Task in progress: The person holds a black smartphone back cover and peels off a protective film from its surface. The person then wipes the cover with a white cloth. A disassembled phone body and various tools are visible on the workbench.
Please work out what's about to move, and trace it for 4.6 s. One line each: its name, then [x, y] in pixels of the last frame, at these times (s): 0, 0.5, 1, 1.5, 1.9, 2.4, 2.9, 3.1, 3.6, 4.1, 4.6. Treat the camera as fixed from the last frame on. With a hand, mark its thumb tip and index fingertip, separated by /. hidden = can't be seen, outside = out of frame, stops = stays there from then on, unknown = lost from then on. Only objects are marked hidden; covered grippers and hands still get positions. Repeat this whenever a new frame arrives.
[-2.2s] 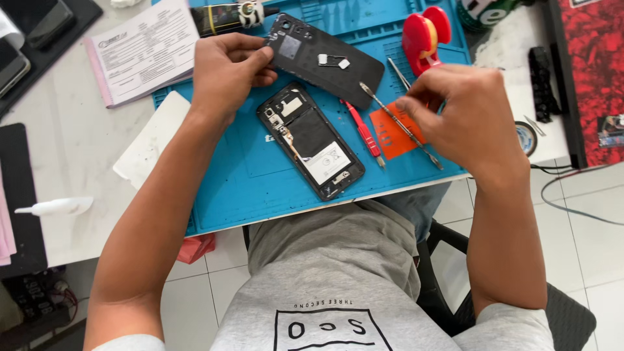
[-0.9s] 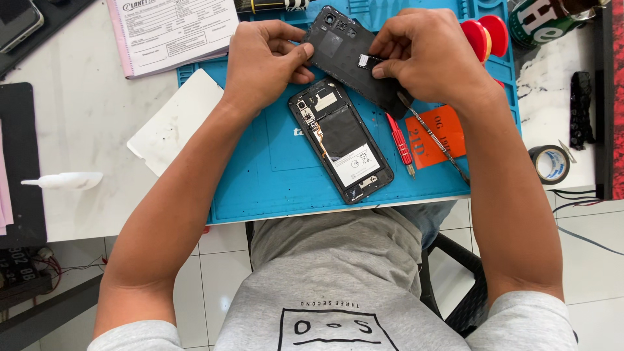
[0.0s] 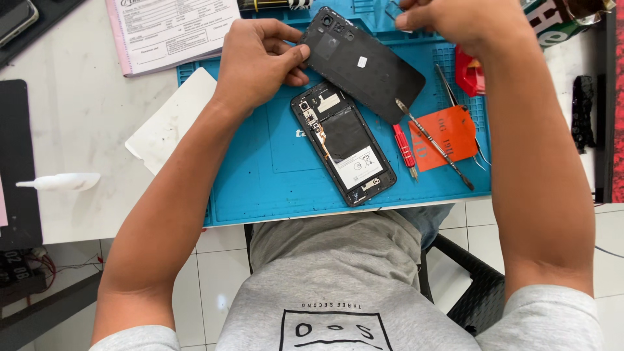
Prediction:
black phone back cover: [363, 64] [361, 65] [357, 65] [358, 69] [386, 79] [334, 69] [363, 194] [354, 221] [363, 285] [347, 269] [343, 264]
SIM card tray: [396, 14] hidden hidden hidden hidden hidden [389, 30] stops
left hand: [308, 50]/[305, 41] [308, 49]/[305, 41] [309, 48]/[306, 40] [301, 44]/[305, 34] [319, 37]/[338, 20] outside/[289, 10] [321, 155]/[344, 138] [335, 179]/[334, 181] [348, 242]/[362, 231] [343, 223]/[349, 214] [336, 202]/[345, 203]
right hand: [400, 24]/[407, 14] [394, 12]/[398, 3] [357, 59]/[372, 37] [387, 5]/[400, 10] [360, 42]/[367, 20] [333, 40]/[365, 17] [380, 189]/[424, 169] [362, 230]/[380, 189] [373, 234]/[389, 240] [358, 212]/[369, 222] [351, 200]/[351, 219]

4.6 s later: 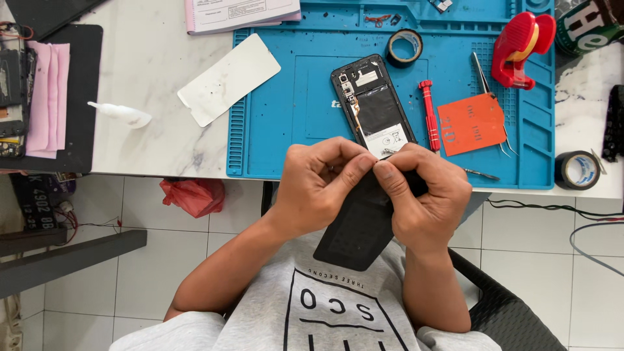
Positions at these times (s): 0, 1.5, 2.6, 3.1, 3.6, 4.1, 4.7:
black phone back cover: [365, 214] [396, 159] [353, 170] [327, 207] [335, 196] [355, 190] [346, 188]
left hand: [366, 155]/[374, 158] [326, 186]/[330, 156] [323, 170]/[328, 160] [309, 191]/[315, 183] [316, 158]/[325, 164] [318, 170]/[329, 143] [332, 147]/[343, 147]
right hand: [381, 154]/[378, 174] [461, 99]/[452, 122] [355, 183]/[386, 131] [340, 194]/[337, 189] [342, 164]/[352, 178] [390, 154]/[384, 150] [390, 153]/[377, 155]

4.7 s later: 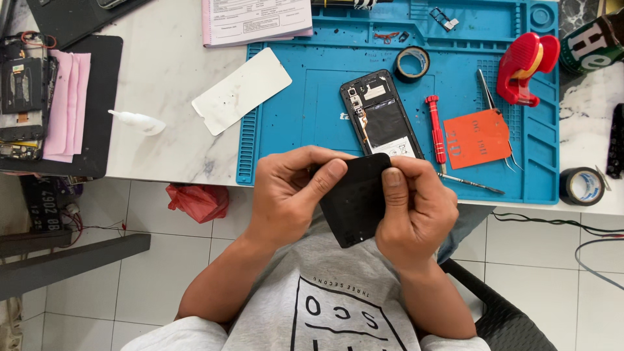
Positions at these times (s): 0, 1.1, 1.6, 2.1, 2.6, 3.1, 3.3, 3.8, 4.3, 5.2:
black phone back cover: [355, 200] [355, 209] [350, 202] [316, 199] [297, 182] [299, 174] [299, 174] [304, 176] [305, 177] [313, 185]
left hand: [343, 159]/[353, 160] [358, 159]/[361, 173] [352, 144]/[355, 160] [304, 142]/[312, 161] [275, 131]/[287, 145] [271, 121]/[283, 136] [272, 121]/[283, 132] [277, 123]/[289, 130] [276, 124]/[288, 129] [299, 135]/[307, 143]
right hand: [398, 167]/[385, 168] [373, 153]/[372, 163] [397, 129]/[377, 144] [363, 131]/[358, 141] [336, 111]/[323, 151] [331, 130]/[327, 173] [306, 146]/[310, 158] [300, 156]/[306, 130] [361, 124]/[340, 117] [343, 136]/[333, 146]

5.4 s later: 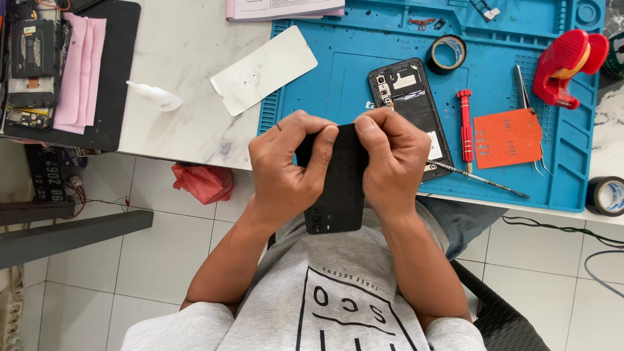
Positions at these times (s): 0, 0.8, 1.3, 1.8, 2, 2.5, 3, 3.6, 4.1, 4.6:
black phone back cover: [337, 178] [331, 168] [341, 176] [342, 175] [342, 174] [339, 171] [335, 170] [330, 169] [353, 198] [368, 227]
left hand: [333, 125]/[338, 135] [326, 124]/[331, 133] [337, 135]/[339, 141] [337, 137]/[339, 143] [335, 132]/[340, 140] [332, 126]/[337, 134] [326, 127]/[330, 132] [318, 122]/[323, 130] [318, 159]/[329, 139] [358, 205]/[343, 218]
right hand: [366, 116]/[355, 132] [375, 137]/[358, 136] [365, 139]/[365, 137] [368, 142]/[370, 140] [369, 139]/[370, 138] [364, 130]/[363, 137] [361, 133]/[357, 138] [355, 136]/[353, 137] [363, 183]/[365, 177] [375, 206]/[375, 212]

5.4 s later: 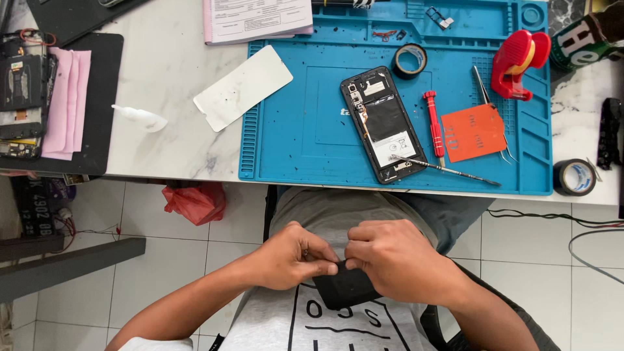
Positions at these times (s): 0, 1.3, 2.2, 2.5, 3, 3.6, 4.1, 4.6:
black phone back cover: [349, 283] [348, 284] [356, 235] [354, 221] [347, 211] [351, 207] [353, 203] [353, 194]
left hand: [338, 269]/[336, 274] [346, 256]/[322, 272] [324, 194]/[345, 213] [343, 217]/[337, 218] [337, 210]/[325, 216] [340, 204]/[330, 210] [342, 198]/[333, 204] [337, 188]/[332, 189]
right hand: [350, 255]/[361, 264] [347, 257]/[362, 265] [366, 214]/[372, 221] [353, 206]/[360, 196] [365, 172]/[369, 194] [344, 179]/[359, 185] [349, 175]/[355, 176] [358, 165]/[354, 162]

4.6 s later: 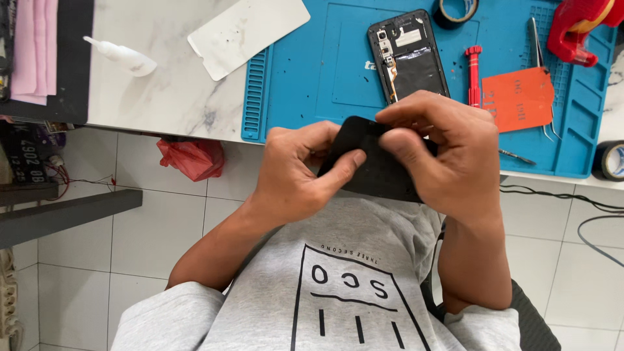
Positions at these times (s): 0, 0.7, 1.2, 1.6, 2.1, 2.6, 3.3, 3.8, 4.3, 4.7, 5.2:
black phone back cover: [378, 162] [361, 161] [323, 128] [309, 125] [310, 124] [312, 119] [316, 119] [314, 120] [312, 121] [313, 123] [319, 124]
left hand: [359, 154]/[352, 155] [341, 148]/[336, 145] [289, 117]/[266, 132] [286, 115]/[278, 123] [287, 115]/[278, 121] [289, 111]/[276, 121] [302, 115]/[290, 122] [294, 114]/[280, 123] [293, 115]/[280, 124] [297, 117]/[283, 125] [304, 119]/[291, 126]
right hand: [388, 128]/[383, 124] [348, 112]/[358, 124] [344, 45]/[364, 59] [294, 79]/[312, 94] [307, 87]/[309, 91] [316, 63]/[319, 91] [316, 61]/[339, 96] [314, 77]/[330, 90] [316, 84]/[321, 87] [331, 61]/[331, 92] [334, 57]/[339, 91]

